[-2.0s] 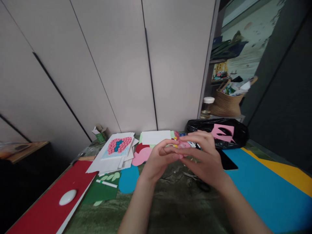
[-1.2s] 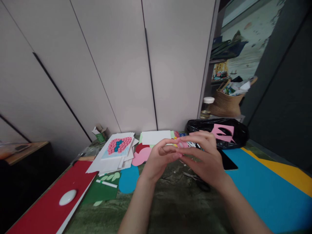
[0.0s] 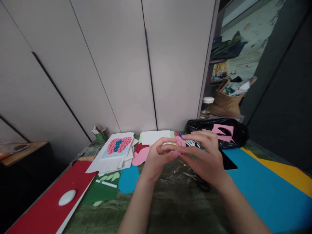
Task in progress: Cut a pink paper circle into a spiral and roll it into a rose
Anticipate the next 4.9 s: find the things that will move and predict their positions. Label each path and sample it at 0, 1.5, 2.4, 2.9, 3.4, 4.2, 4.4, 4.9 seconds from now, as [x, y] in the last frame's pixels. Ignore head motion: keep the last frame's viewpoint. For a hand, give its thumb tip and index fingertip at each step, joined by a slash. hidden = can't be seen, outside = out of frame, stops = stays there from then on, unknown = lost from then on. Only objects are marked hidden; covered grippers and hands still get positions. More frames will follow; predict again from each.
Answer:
pink paper spiral: [180, 144] [178, 150] [186, 147] [185, 147] [181, 148] stops
left hand: [180, 154]/[176, 141] [174, 149]/[168, 140] [174, 152]/[172, 142] [184, 154]/[178, 148] [184, 156]/[179, 144] [184, 157]/[179, 145] [182, 154]/[180, 144] [181, 156]/[182, 147]
right hand: [180, 149]/[179, 149] [182, 147]/[183, 149] [183, 151]/[185, 150] [183, 153]/[184, 149] [184, 153]/[182, 151] [183, 154]/[180, 152] [184, 154]/[182, 153] [182, 154]/[184, 156]

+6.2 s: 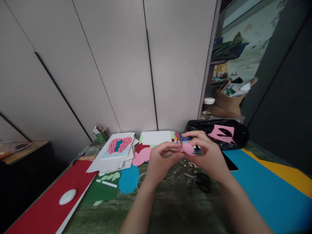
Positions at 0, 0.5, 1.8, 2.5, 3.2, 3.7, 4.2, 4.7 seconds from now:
pink paper spiral: [187, 150] [188, 148] [186, 150] [184, 149] [181, 150] stops
left hand: [184, 153]/[182, 146] [181, 150]/[179, 149] [184, 153]/[187, 152] [185, 153]/[185, 152] [185, 155]/[186, 152] [185, 158]/[183, 156] [186, 158]/[184, 156] [186, 159]/[186, 158]
right hand: [182, 152]/[186, 151] [181, 151]/[185, 149] [184, 151]/[181, 149] [181, 155]/[181, 151] [184, 152]/[181, 152] [182, 154]/[180, 153] [182, 155]/[178, 152] [183, 153]/[181, 156]

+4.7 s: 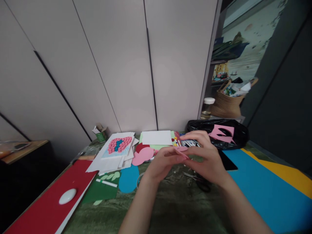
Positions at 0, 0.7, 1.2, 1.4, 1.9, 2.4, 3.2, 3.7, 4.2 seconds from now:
pink paper spiral: [181, 151] [179, 149] [180, 146] [180, 145] [183, 151] [183, 148] [182, 144] [183, 145] [184, 147]
left hand: [186, 158]/[186, 158] [184, 156]/[186, 154] [176, 148]/[174, 144] [177, 149]/[180, 150] [177, 149]/[178, 150] [178, 148]/[180, 148] [182, 149]/[182, 149] [183, 151]/[187, 151] [183, 152]/[187, 152]
right hand: [183, 153]/[181, 156] [182, 153]/[181, 153] [184, 147]/[182, 148] [185, 148]/[183, 147] [185, 150]/[183, 148] [185, 147]/[181, 145] [185, 148]/[183, 144] [184, 150]/[183, 148] [184, 151]/[181, 149]

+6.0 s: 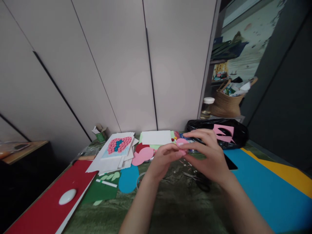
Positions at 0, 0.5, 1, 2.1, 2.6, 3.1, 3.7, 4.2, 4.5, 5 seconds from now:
left hand: [184, 154]/[185, 152] [184, 152]/[184, 149] [185, 154]/[185, 151] [184, 153]/[184, 151] [185, 154]/[183, 149] [183, 152]/[180, 150] [183, 152]/[183, 151] [184, 153]/[180, 149] stops

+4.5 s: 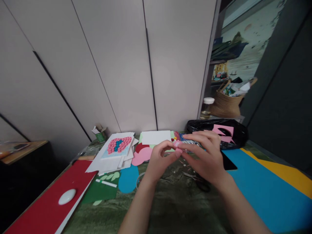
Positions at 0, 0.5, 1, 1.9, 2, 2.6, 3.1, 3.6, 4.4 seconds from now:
pink paper spiral: [177, 147] [178, 147] [178, 149] [179, 148] [179, 149] [182, 157] stops
left hand: [181, 151]/[180, 150] [181, 152]/[180, 147] [184, 154]/[179, 152] [181, 151]/[181, 153] [182, 153]/[181, 155] [185, 162]/[186, 160] stops
right hand: [181, 148]/[180, 146] [182, 148]/[181, 148] [183, 149]/[176, 147] [184, 150]/[180, 144] [186, 152]/[182, 146] [186, 156]/[180, 152] [185, 157]/[179, 153] [183, 157]/[178, 155] [183, 156]/[179, 156]

